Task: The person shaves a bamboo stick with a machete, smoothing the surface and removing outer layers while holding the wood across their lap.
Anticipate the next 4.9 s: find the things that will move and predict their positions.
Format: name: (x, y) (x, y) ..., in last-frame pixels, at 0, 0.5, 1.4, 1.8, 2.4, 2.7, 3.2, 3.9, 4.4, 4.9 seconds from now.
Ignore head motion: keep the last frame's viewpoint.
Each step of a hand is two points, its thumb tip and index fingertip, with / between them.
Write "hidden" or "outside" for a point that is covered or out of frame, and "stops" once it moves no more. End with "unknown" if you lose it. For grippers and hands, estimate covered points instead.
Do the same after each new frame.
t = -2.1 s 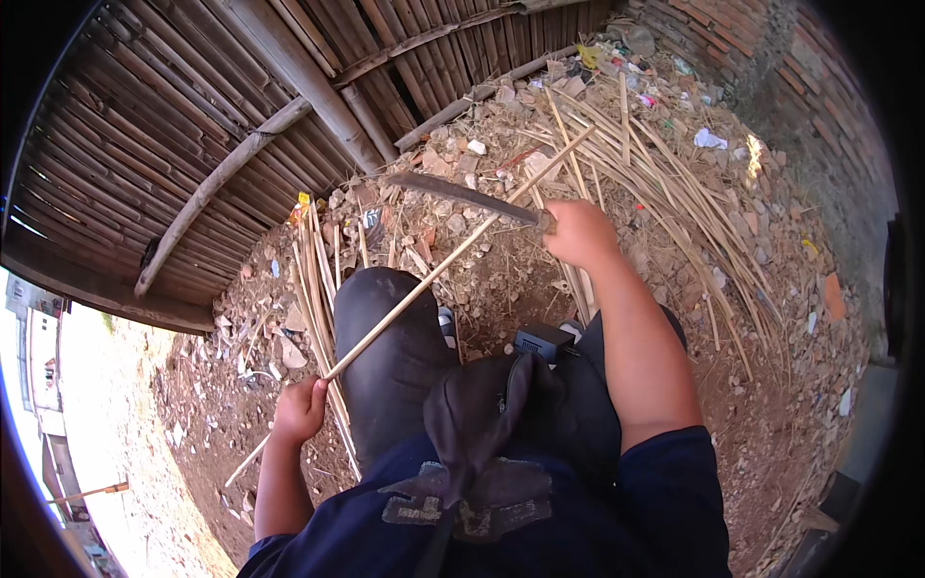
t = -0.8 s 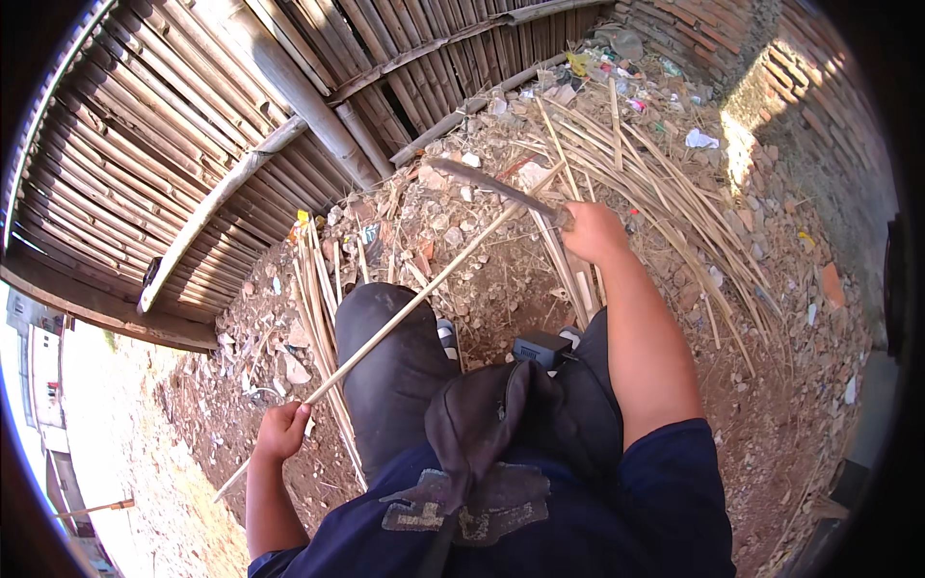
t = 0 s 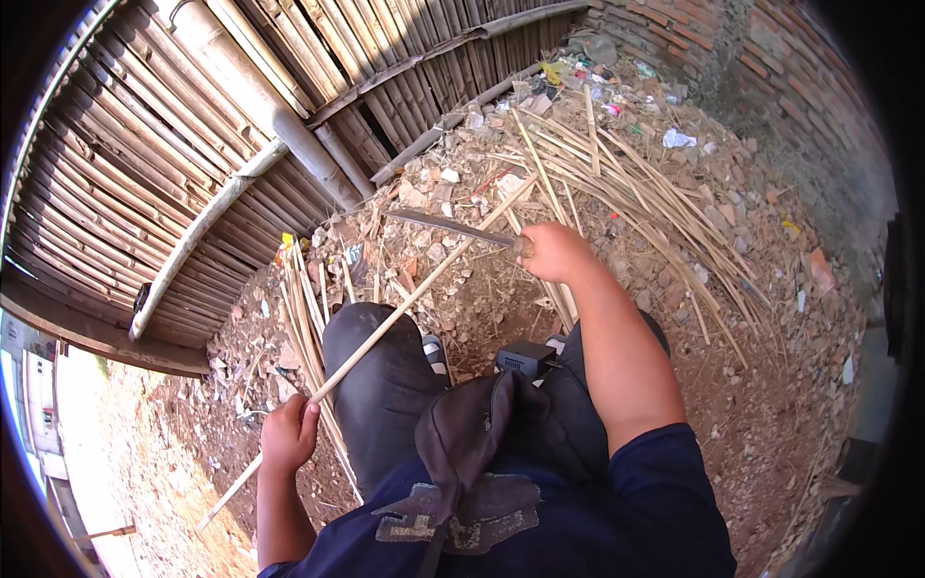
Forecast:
machete: (465, 230) (454, 238) (473, 218) (472, 202) (480, 219) (480, 215) (481, 209) (447, 243) (495, 184) (527, 146)
long thin bamboo stick: (379, 332) (369, 334) (365, 341) (365, 341) (364, 341) (364, 340) (361, 342) (363, 343) (374, 335) (377, 291)
left hand: (311, 405)/(305, 413) (304, 400)/(300, 404) (295, 409)/(288, 419) (296, 412)/(290, 421) (293, 406)/(284, 416) (292, 408)/(284, 417) (295, 405)/(285, 411) (293, 415)/(286, 421) (301, 421)/(295, 429) (318, 401)/(314, 404)
right hand: (523, 262)/(524, 246) (528, 262)/(521, 244) (526, 259)/(528, 242) (531, 253)/(531, 237) (530, 259)/(527, 249) (531, 259)/(526, 250) (536, 256)/(530, 241) (531, 263)/(522, 250) (548, 237)/(550, 225) (540, 213)/(554, 202)

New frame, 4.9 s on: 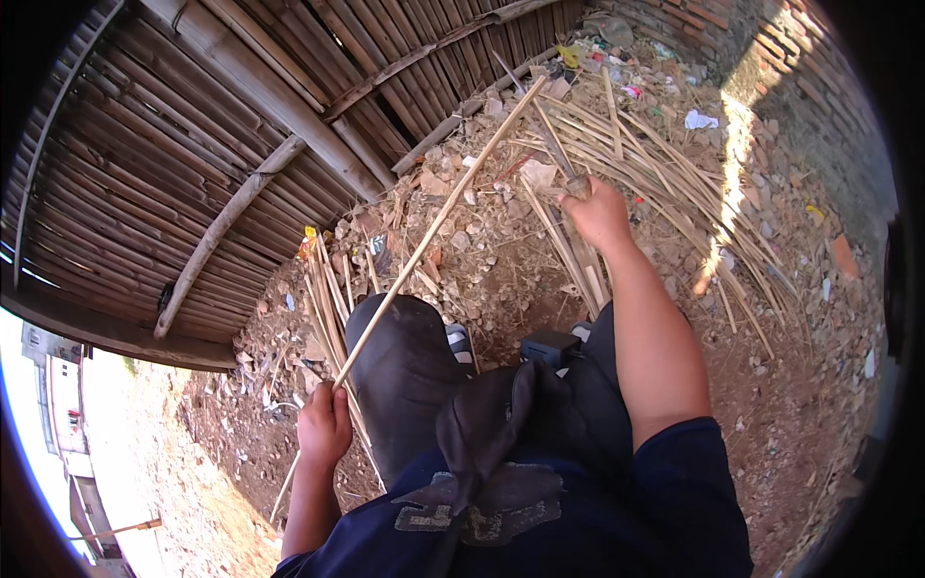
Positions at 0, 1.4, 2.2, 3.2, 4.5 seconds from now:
machete: (546, 130) (601, 110) (442, 274) (450, 256) (485, 227)
long thin bamboo stick: (400, 282) (422, 359) (443, 314) stops
left hand: (343, 393)/(338, 396) (367, 443)/(352, 450) (378, 425)/(364, 445) (379, 403)/(365, 419) (376, 402)/(361, 420)
right hand: (563, 198)/(577, 186) (563, 179)/(561, 179) (508, 295)/(512, 271) (507, 282)/(508, 269) (535, 264)/(540, 250)

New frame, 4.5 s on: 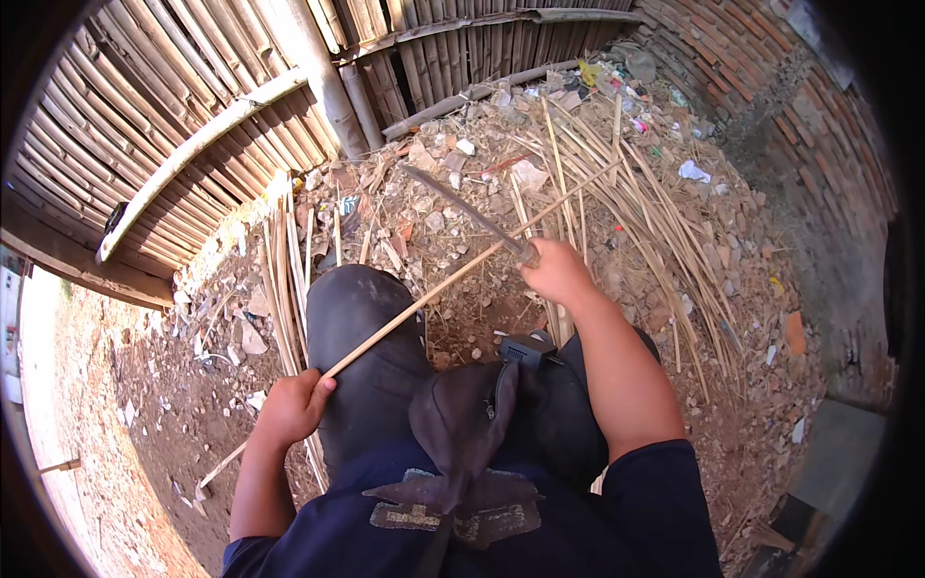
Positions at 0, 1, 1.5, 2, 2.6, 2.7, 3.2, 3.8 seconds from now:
machete: (480, 218) (455, 226) (447, 221) (440, 236) (423, 245) (416, 260) (411, 259) (460, 225)
long thin bamboo stick: (416, 305) (426, 272) (409, 277) (411, 276) (410, 279) (410, 275) (407, 281) (403, 289)
left hand: (333, 381)/(313, 396) (329, 375)/(315, 392) (322, 375)/(311, 389) (320, 370)/(304, 380) (333, 372)/(316, 386) (332, 369)/(316, 383) stops
right hand: (522, 268)/(529, 256) (509, 277)/(513, 261) (497, 278)/(508, 260) (491, 283)/(501, 269) (487, 286)/(492, 265) (482, 294)/(487, 274) (476, 295)/(486, 276) (495, 277)/(496, 264)

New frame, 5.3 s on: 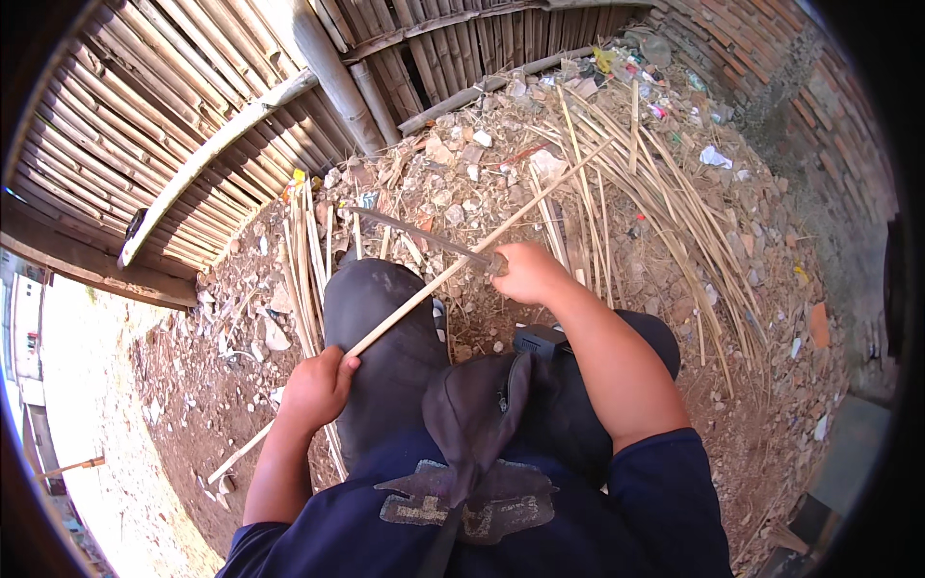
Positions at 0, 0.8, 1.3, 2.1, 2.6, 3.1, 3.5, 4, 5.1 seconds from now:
machete: (434, 238) (434, 220) (436, 224) (477, 186) (509, 189) (469, 212) (475, 195) (435, 232) (433, 216)
long thin bamboo stick: (419, 296) (425, 282) (424, 279) (423, 275) (411, 294) (432, 288) (440, 278) (432, 276) (428, 270)
right hand: (497, 282)/(496, 266) (494, 272)/(494, 258) (501, 268)/(501, 256) (522, 248)/(526, 240) (538, 243)/(540, 234) (520, 265)/(525, 246) (520, 255)/(526, 240) (517, 263)/(516, 248) (504, 257)/(507, 244)

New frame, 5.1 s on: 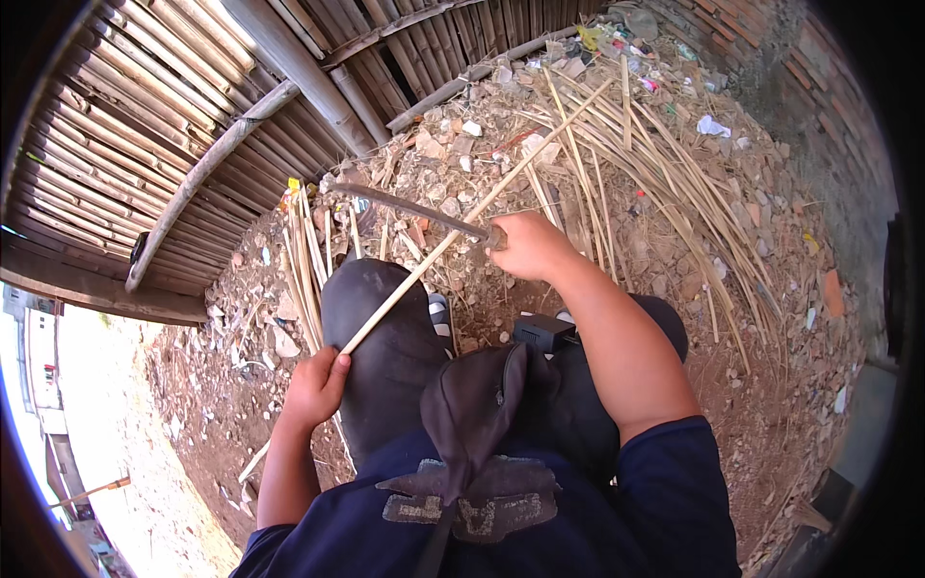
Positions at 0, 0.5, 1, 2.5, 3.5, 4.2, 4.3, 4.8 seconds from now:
machete: (425, 211) (424, 232) (462, 198) (466, 194) (439, 199) (438, 202) (479, 168) (471, 167)
long thin bamboo stick: (423, 266) (408, 261) (406, 291) (416, 291) (423, 275) stops
left hand: (346, 356)/(335, 371) (345, 353)/(335, 371) (337, 375)/(323, 391) (345, 372)/(328, 380) (343, 364)/(333, 378) (348, 367)/(336, 379) (347, 366)/(334, 378) (345, 370)/(329, 382)
right hand: (500, 246)/(504, 233) (504, 255)/(505, 237) (513, 258)/(514, 237) (523, 241)/(525, 228) (513, 244)/(514, 233) (510, 241)/(512, 227) (522, 230)/(526, 219) (515, 236)/(521, 227)

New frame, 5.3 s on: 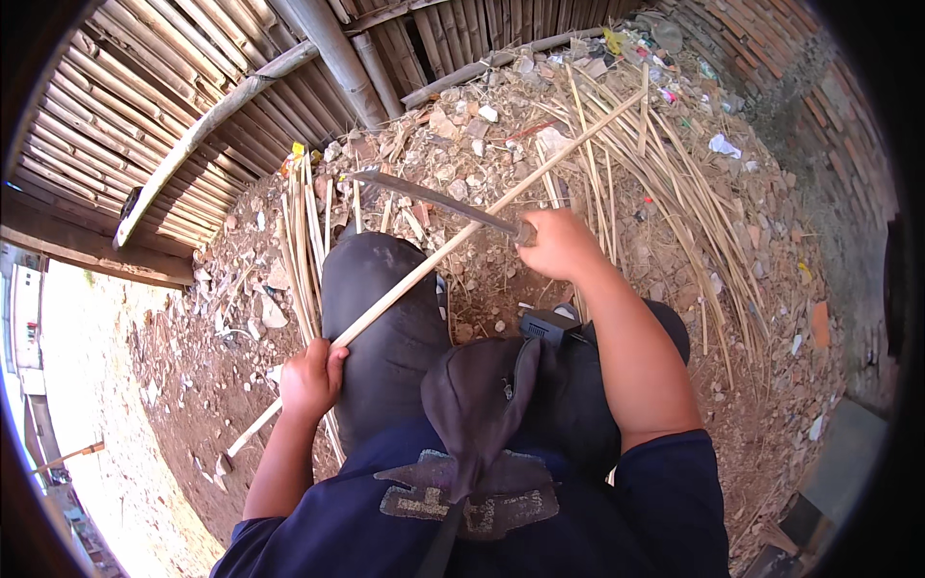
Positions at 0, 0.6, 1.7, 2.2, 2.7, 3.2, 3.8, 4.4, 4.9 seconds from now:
machete: (451, 204) (515, 153) (464, 180) (460, 210) (472, 196) (479, 180) (490, 162) (465, 184) (463, 199)
long thin bamboo stick: (438, 257) (436, 260) (452, 232) (435, 238) (440, 230) (435, 245) (441, 231) (433, 239) (444, 243)
right hand: (530, 244)/(537, 231) (553, 222)/(558, 205) (548, 220)/(554, 196) (541, 250)/(543, 230) (546, 240)/(548, 216) (533, 242)/(545, 228) (536, 231)/(543, 219) (536, 235)/(542, 215) (531, 252)/(530, 237)

